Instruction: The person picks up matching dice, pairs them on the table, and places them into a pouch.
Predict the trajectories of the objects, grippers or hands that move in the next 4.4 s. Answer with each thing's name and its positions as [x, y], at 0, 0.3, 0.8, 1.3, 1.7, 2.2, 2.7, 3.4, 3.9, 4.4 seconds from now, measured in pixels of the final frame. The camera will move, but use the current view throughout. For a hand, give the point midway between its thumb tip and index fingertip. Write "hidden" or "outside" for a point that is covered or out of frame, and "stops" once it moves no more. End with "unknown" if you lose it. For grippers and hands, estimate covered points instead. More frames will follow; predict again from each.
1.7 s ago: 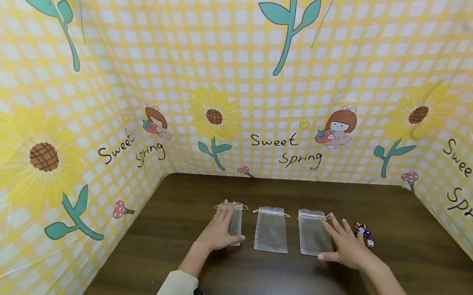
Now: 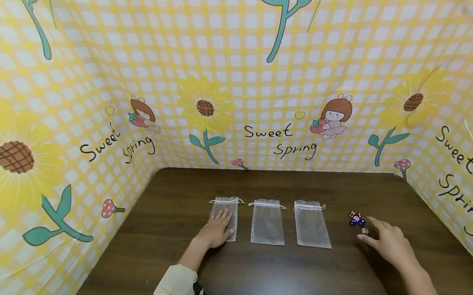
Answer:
white die: [365, 231] [365, 231] [365, 230] [362, 230] [351, 223] [313, 223] [291, 250] [291, 260] stops
right hand: [351, 224] [352, 225] [352, 228] [351, 228] [340, 222] [302, 224] [281, 249] [282, 259] [308, 226] [339, 212]

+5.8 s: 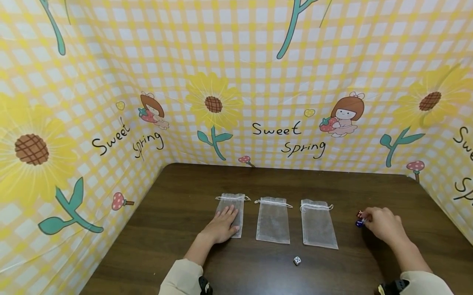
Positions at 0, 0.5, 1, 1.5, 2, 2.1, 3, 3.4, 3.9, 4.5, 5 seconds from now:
white die: [364, 220] [355, 215] [324, 223] [290, 244] [283, 256] stops
sheer white drawstring pouch: [231, 216] [231, 216] [231, 216] [231, 216] [231, 216] [231, 216] [231, 216] [231, 216] [231, 216] [228, 212] [235, 206]
right hand: [353, 219] [343, 215] [312, 225] [281, 243] [273, 255] [272, 255] [271, 255] [277, 240] [297, 230] stops

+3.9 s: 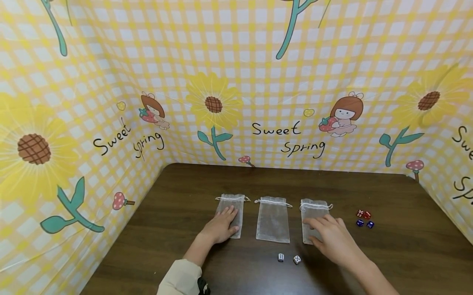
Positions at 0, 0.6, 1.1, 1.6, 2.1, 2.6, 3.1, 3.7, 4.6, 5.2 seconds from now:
sheer white drawstring pouch: [231, 216] [228, 211] [235, 205] [252, 206] [269, 219] [281, 228] [287, 227] [287, 234] [280, 244] [270, 237]
left hand: [230, 218] [224, 212] [227, 204] [242, 208] [257, 219] [274, 236] [274, 233] [264, 218] [268, 230] [261, 221]
right hand: [296, 229] [297, 228] [295, 227] [294, 228] [281, 225] [281, 223] [291, 217] [289, 230] [285, 232] [284, 243]

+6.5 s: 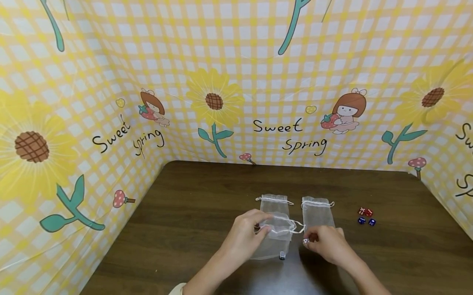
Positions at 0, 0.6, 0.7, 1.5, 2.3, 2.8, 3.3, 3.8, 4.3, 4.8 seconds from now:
white die: [306, 242] [311, 222] [311, 220] [289, 224] [266, 245] [261, 244] [262, 245] [262, 245] [264, 247] [265, 249]
white die: [282, 255] [282, 255] [282, 255] [282, 255] [282, 255] [282, 255] [283, 255] [281, 253] [290, 239] [300, 218]
sheer white drawstring pouch: [273, 238] [273, 240] [273, 241] [275, 244] [270, 233] [265, 231] [265, 231] [266, 232] [267, 234] [269, 235]
left hand: [264, 221] [265, 224] [265, 225] [269, 229] [260, 219] [256, 214] [256, 215] [257, 216] [258, 218] [259, 219]
right hand: [296, 242] [301, 222] [300, 220] [277, 226] [283, 215] [277, 232] [272, 245] [273, 252] [280, 240] [288, 219]

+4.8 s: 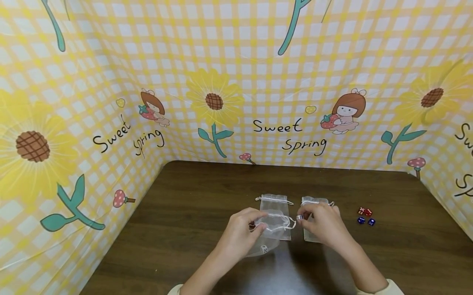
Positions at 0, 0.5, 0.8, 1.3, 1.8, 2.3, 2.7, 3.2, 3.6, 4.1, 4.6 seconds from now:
white die: [265, 248] [266, 249] [266, 250] [266, 251] [265, 251] [267, 252] [268, 249] [268, 249] [277, 251] [277, 244] [283, 241]
white die: [299, 218] [294, 208] [291, 205] [281, 218] [277, 234] [274, 249] [274, 246] [274, 247] [283, 249] [285, 243] [290, 241]
sheer white drawstring pouch: [268, 234] [270, 236] [271, 237] [271, 238] [271, 239] [273, 239] [273, 236] [273, 236] [276, 237] [278, 232] [281, 229]
right hand: [288, 218] [284, 209] [280, 206] [270, 219] [267, 222] [288, 208] [285, 217] [289, 221] [296, 216] [301, 213] [305, 209]

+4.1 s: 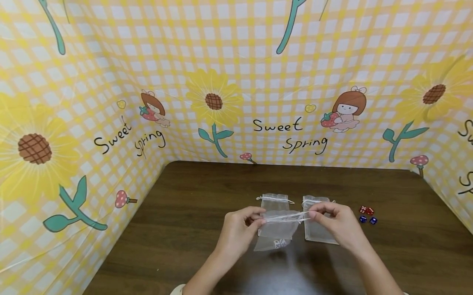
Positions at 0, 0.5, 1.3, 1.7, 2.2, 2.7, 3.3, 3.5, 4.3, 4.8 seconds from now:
white die: [277, 243] [283, 241] [283, 237] [283, 235] [278, 232] [274, 229] [264, 228] [250, 229] [222, 229] [223, 226]
white die: [283, 243] [289, 240] [289, 238] [290, 237] [283, 236] [280, 235] [269, 233] [255, 233] [227, 232] [229, 227]
sheer white drawstring pouch: [277, 231] [281, 228] [281, 224] [281, 223] [278, 221] [276, 220] [264, 219] [250, 217] [220, 217] [223, 210]
left hand: [258, 216] [255, 220] [250, 212] [245, 211] [240, 208] [236, 208] [223, 205] [210, 205] [183, 199] [196, 194]
right hand: [300, 212] [305, 209] [311, 205] [316, 201] [319, 198] [320, 194] [304, 191] [289, 190] [250, 189] [247, 194]

